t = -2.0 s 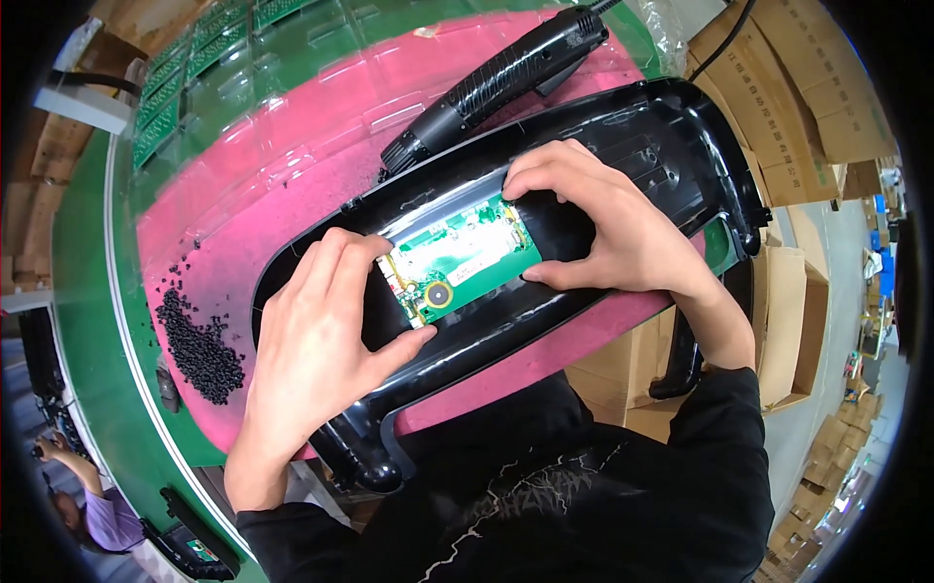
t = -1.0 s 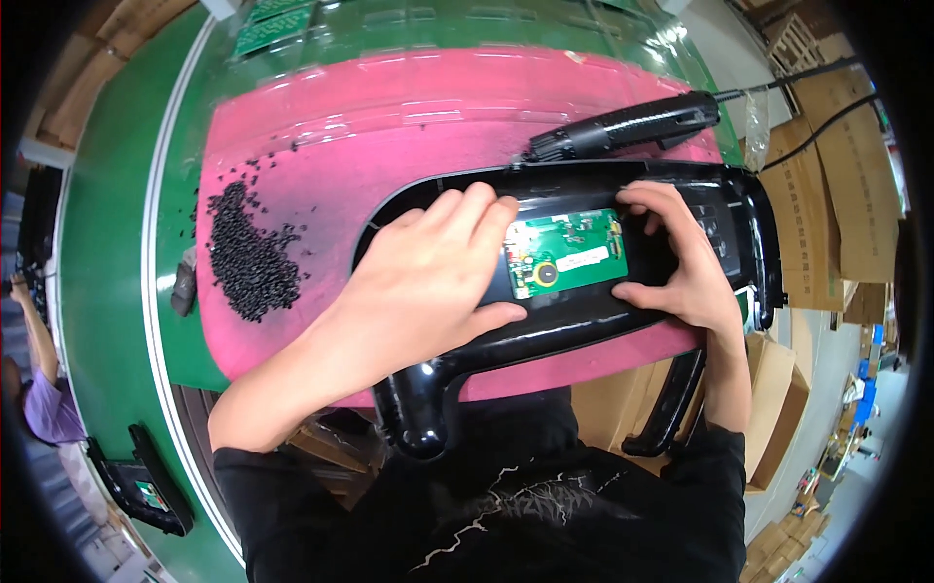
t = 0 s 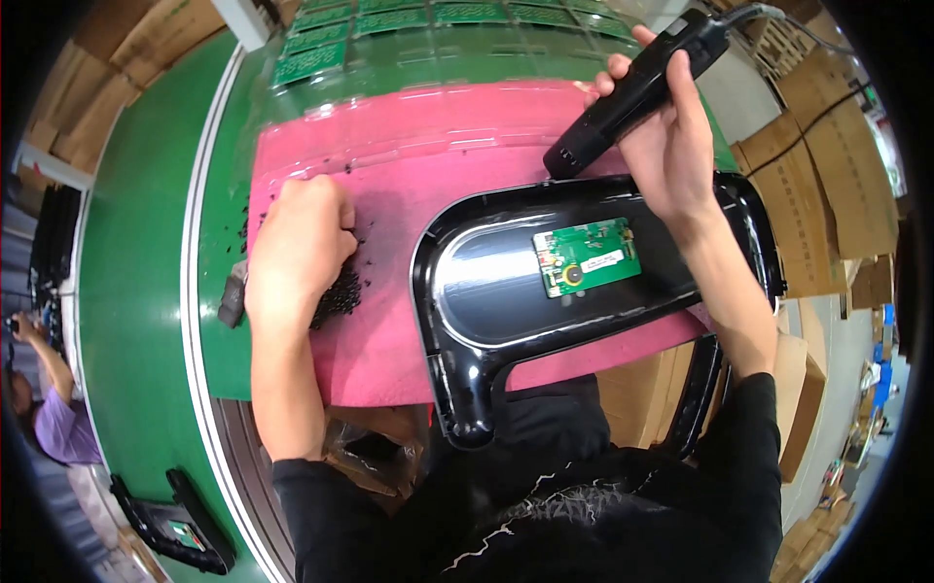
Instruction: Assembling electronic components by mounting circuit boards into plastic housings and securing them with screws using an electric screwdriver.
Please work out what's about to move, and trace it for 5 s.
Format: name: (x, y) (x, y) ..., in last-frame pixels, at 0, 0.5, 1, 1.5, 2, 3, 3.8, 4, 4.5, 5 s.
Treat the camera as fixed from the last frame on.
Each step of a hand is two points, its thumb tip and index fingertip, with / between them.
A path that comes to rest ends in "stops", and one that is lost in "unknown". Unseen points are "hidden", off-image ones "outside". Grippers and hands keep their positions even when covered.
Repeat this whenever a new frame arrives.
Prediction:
black electric screwdriver: (636, 93) (713, 215) (732, 283) (735, 274) (770, 190) (737, 173) (713, 267) (714, 259) (721, 218) (706, 193)
left hand: (334, 233)/(337, 214) (528, 272)/(535, 249) (534, 276)/(539, 263) (538, 259)/(543, 243) (531, 269)/(510, 253) (524, 307)/(522, 292) (548, 289)/(540, 268) (541, 277)/(541, 255) (520, 239)/(528, 229) (534, 248)/(513, 243)
right hand: (691, 59)/(632, 33) (846, 194)/(749, 78) (877, 359)/(849, 246) (843, 385)/(825, 244) (826, 178)/(741, 145) (752, 149)/(697, 128) (869, 350)/(829, 219) (843, 365)/(816, 211) (838, 279)/(747, 169) (778, 224)/(673, 165)

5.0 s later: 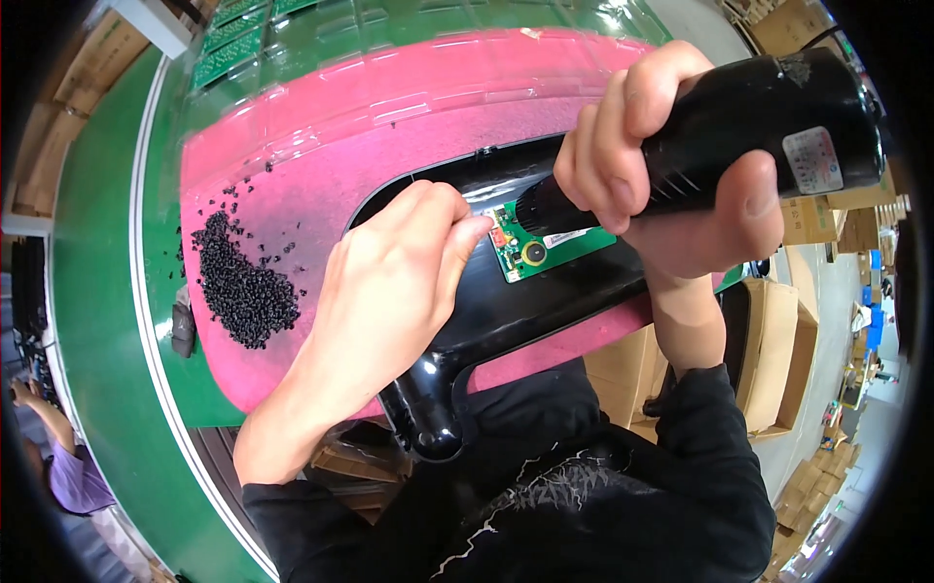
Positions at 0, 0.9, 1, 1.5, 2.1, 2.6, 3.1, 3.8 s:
black electric screwdriver: (693, 146) (704, 218) (706, 224) (705, 220) (704, 234) (726, 304) (759, 277) (756, 186)
small bunch of black screws: hidden (514, 246) (517, 255) hidden hidden (522, 268) hidden hidden
left hand: (477, 227)/(452, 225) (497, 262)/(487, 244) (500, 268)/(488, 252) (491, 242)/(460, 250) (484, 260)/(466, 240) (495, 281)/(486, 257) (509, 312)/(533, 242) (478, 272)/(499, 226)
right hand: (802, 195)/(643, 109) (861, 309)/(801, 160) (854, 322)/(816, 193) (798, 360)/(674, 197) (744, 429)/(642, 240) (830, 454)/(810, 283) (851, 415)/(846, 281) (813, 223)/(706, 145)

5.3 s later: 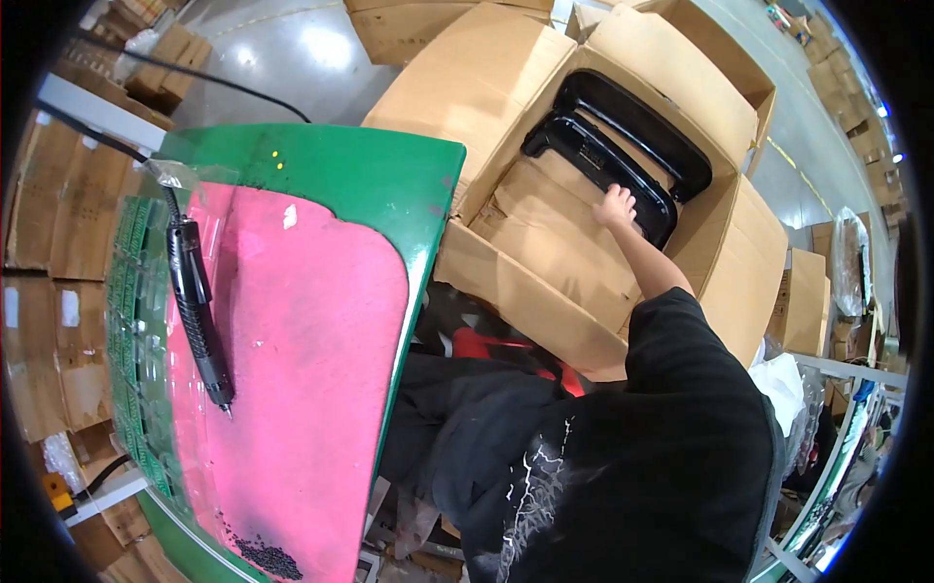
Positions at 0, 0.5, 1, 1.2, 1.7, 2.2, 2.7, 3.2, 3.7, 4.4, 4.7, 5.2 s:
black plastic housing: (606, 168) (611, 165) (629, 156) (601, 151) (549, 146) (592, 96) (409, 231) (307, 420) (301, 416) (313, 429) stops
green circuit board: hidden hidden hidden hidden (135, 278) (135, 278) (135, 278) (135, 278) (132, 336) (206, 467) (251, 468) (323, 475)
left hand: (201, 533)/(183, 534) outside unknown
right hand: (593, 206)/(612, 187) (619, 222)/(628, 202) (562, 190)/(559, 205) (436, 122)/(436, 133) (573, 233)/(581, 229) (594, 202)/(607, 204) (544, 215)/(553, 205) (172, 365)/(144, 363) (153, 348)/(127, 335) (200, 464)/(171, 483) (217, 449)/(190, 457) (294, 419)/(279, 414)

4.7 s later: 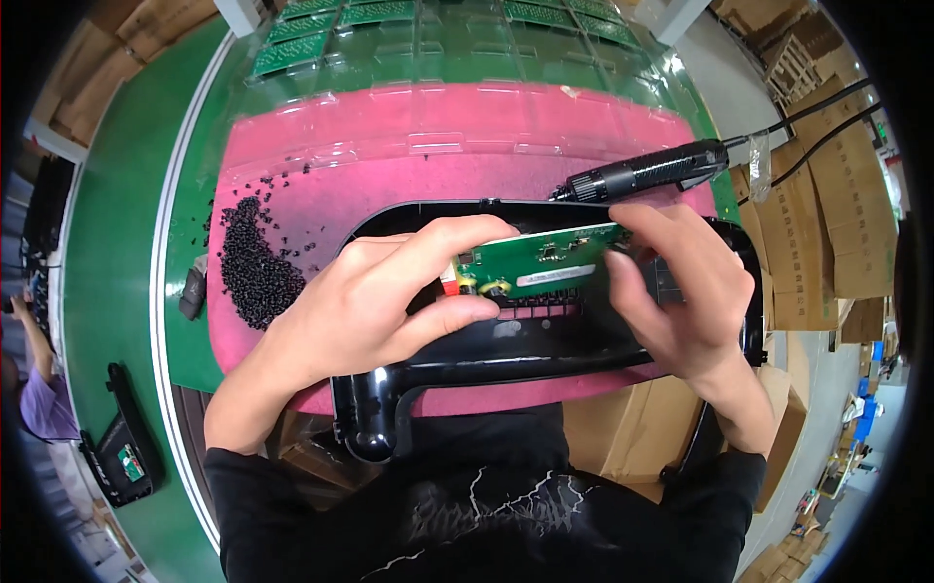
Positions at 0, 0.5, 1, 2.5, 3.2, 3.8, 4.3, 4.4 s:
black electric screwdriver: (645, 172) (645, 172) (645, 172) (645, 172) (645, 172) (670, 142) (720, 227) (721, 278)
green circuit board: (537, 262) (554, 357) (551, 355) (532, 291) (532, 283) stops
left hand: (483, 314)/(499, 231) (460, 373)/(512, 296) (470, 402)/(507, 304) (461, 333)/(477, 253) (441, 276)/(433, 210) (314, 238)/(317, 227) (434, 267)/(441, 247) (469, 296)/(478, 270)
right hand: (622, 244)/(627, 210) (628, 318)/(623, 298) (624, 320)/(632, 306) (586, 324)/(594, 264) (645, 288)/(683, 190) (692, 101)/(716, 91) (871, 234)/(807, 133) (884, 310)/(838, 208)

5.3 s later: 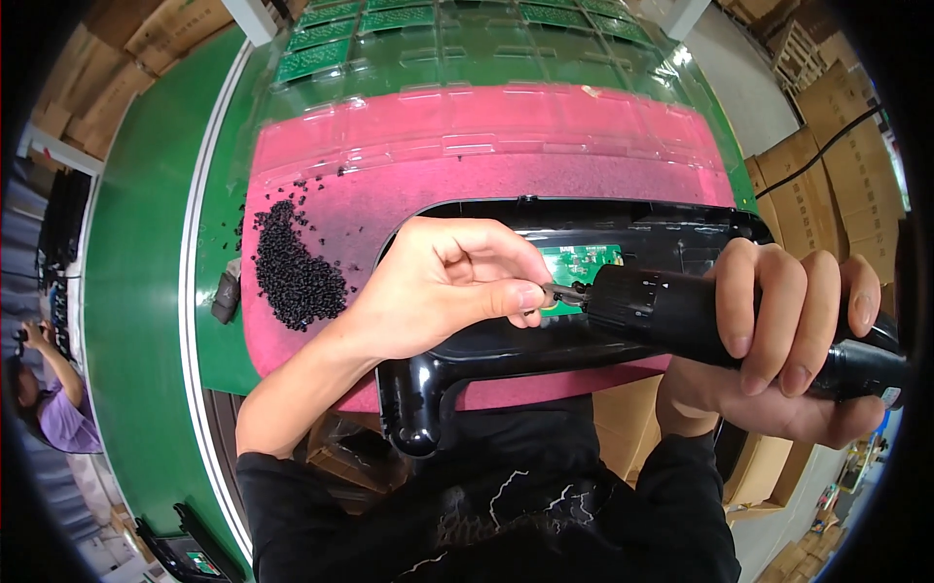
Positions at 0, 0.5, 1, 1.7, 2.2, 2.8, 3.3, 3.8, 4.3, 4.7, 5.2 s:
black electric screwdriver: (737, 324) (734, 339) (725, 339) (715, 345) (754, 261) (752, 264) (743, 223) (734, 286) (703, 327) (688, 313) (690, 224)
left hand: (534, 298)/(540, 277) (531, 296)/(540, 283) (532, 301)/(540, 286) (531, 296)/(539, 284) (500, 279)/(521, 269) (495, 302)/(538, 281) (478, 298)/(531, 276) (519, 302)/(536, 267) (545, 333)/(546, 270) (525, 286)/(534, 266) (495, 340)/(488, 321)
right hand: (853, 436)/(857, 317) (828, 469)/(853, 350) (816, 464)/(835, 352) (793, 492)/(825, 373) (844, 335)/(781, 210) (820, 313)/(743, 204) (792, 236)/(707, 178) (847, 338)/(775, 227) (853, 438)/(833, 295) (850, 430)/(810, 253) (799, 247)/(653, 158)

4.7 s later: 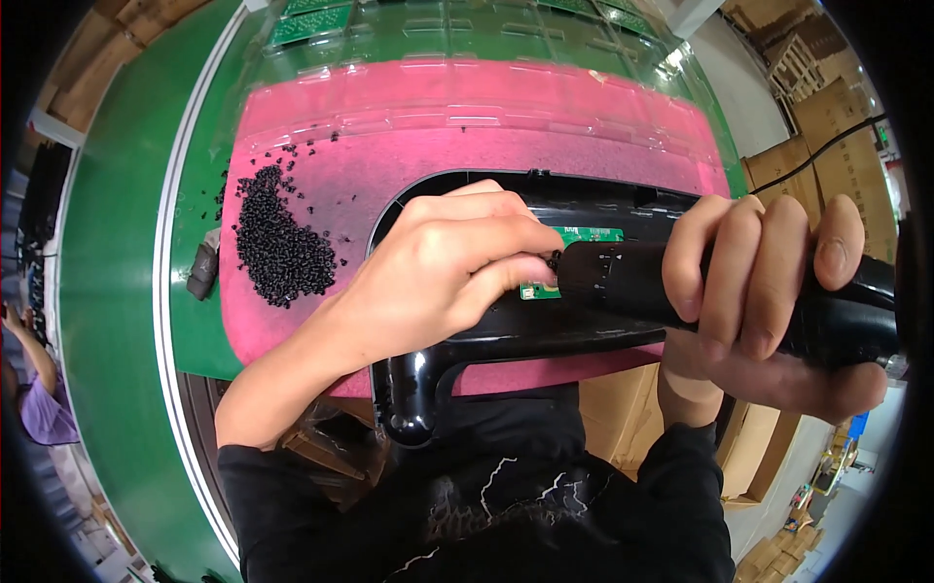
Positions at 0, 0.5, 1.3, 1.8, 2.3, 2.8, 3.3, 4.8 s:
black electric screwdriver: (722, 294) (709, 209) (701, 200) (731, 294) (701, 264) (709, 302) (740, 340) (752, 240)
small bunch of black screws: (555, 262) hidden hidden (546, 277) (552, 284) (558, 292) (564, 300) hidden
left hand: (528, 266)/(540, 244) (489, 322)/(483, 302) (504, 264)/(496, 246) (525, 283)/(531, 261) (521, 260)/(488, 250) (514, 284)/(511, 265) (540, 320)/(542, 286) (475, 259)/(503, 193)
right hand: (859, 415)/(832, 246) (817, 240)/(676, 142) (749, 229)/(633, 139) (878, 377)/(823, 237) (793, 322)/(665, 211) (811, 383)/(715, 243) (855, 443)/(838, 312) (809, 270)/(727, 197)

